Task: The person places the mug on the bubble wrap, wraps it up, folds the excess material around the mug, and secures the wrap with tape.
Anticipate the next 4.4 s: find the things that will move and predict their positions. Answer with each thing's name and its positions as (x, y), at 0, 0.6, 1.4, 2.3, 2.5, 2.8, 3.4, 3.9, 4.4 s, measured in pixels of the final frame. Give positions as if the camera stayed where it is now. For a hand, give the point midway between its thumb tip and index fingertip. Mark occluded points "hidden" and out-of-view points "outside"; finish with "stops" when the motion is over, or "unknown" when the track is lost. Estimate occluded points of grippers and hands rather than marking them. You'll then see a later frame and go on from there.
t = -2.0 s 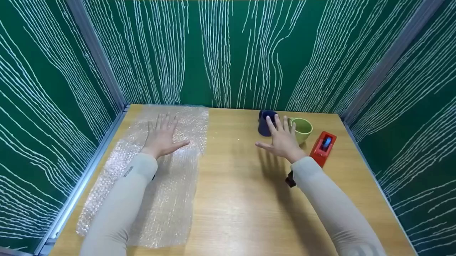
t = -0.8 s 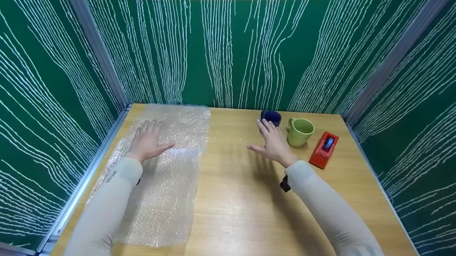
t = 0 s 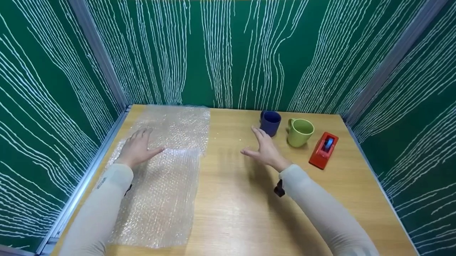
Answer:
left hand: (167, 136) (162, 139) (149, 145) (132, 152) (129, 153) (127, 155) (125, 159) stops
right hand: (255, 137) (247, 143) (234, 150) (225, 160) (222, 161) (218, 163) (211, 168) (207, 171) (207, 175)

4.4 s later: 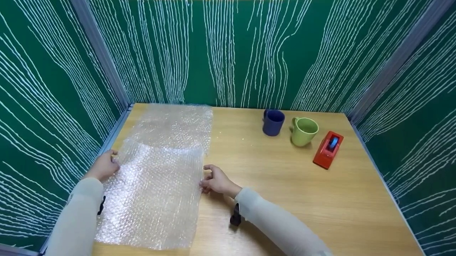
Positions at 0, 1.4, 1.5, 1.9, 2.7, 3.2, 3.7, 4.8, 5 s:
clear bubble wrap sheet: (155, 190) (181, 178) (183, 176) (191, 172) (207, 169) (219, 168) (228, 168) (244, 173) (245, 175)
left hand: (128, 158) (153, 152) (154, 151) (160, 148) (175, 143) (187, 142) (196, 142) (209, 148) (210, 150)
right hand: (210, 175) (235, 163) (237, 162) (244, 159) (261, 155) (271, 155) (282, 155) (297, 161) (298, 163)

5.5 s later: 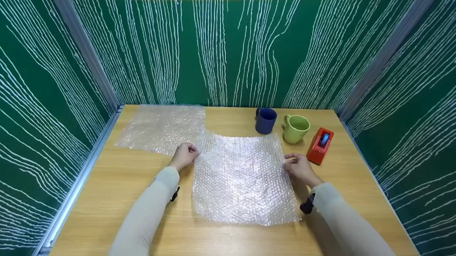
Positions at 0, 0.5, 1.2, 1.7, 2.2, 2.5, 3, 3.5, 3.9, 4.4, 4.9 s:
left hand: (207, 151) (207, 139) (221, 142) (227, 158) (226, 170) (225, 174) stops
right hand: (293, 161) (293, 152) (279, 146) (272, 157) (269, 168) (269, 173) (269, 176) (271, 159) (271, 141) (275, 126) (278, 121)

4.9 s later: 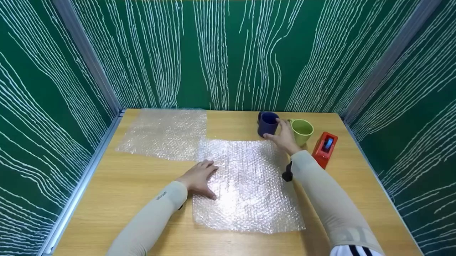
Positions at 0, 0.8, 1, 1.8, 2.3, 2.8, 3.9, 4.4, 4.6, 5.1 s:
dark blue mug: (268, 125) (267, 125) (267, 125) (267, 129) (266, 129) (266, 124) (255, 145) (248, 159) (246, 162) (246, 163)
right hand: (281, 125) (278, 125) (277, 126) (277, 133) (276, 131) (276, 125) (264, 147) (256, 162) (254, 166) (255, 167)

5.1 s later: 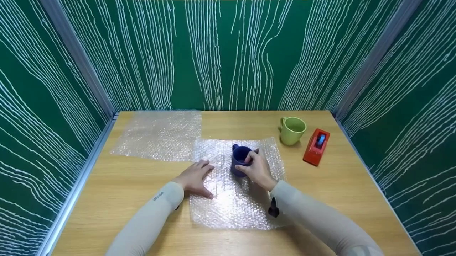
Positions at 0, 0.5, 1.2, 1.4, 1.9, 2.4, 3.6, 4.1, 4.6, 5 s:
right hand: (251, 164) (253, 157) (253, 155) (253, 156) (253, 158) (252, 161) (247, 166) stops

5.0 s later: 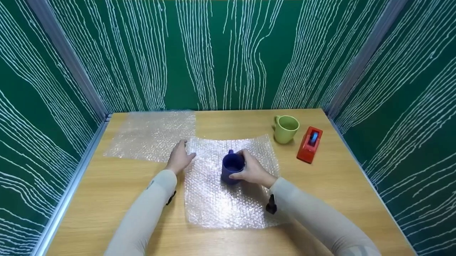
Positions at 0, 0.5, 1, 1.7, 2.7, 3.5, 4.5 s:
left hand: (200, 145) (201, 144) (204, 144) (219, 144) (235, 157) (240, 163) (241, 155)
right hand: (242, 165) (242, 165) (242, 165) (242, 165) (249, 161) (254, 161) (254, 165)

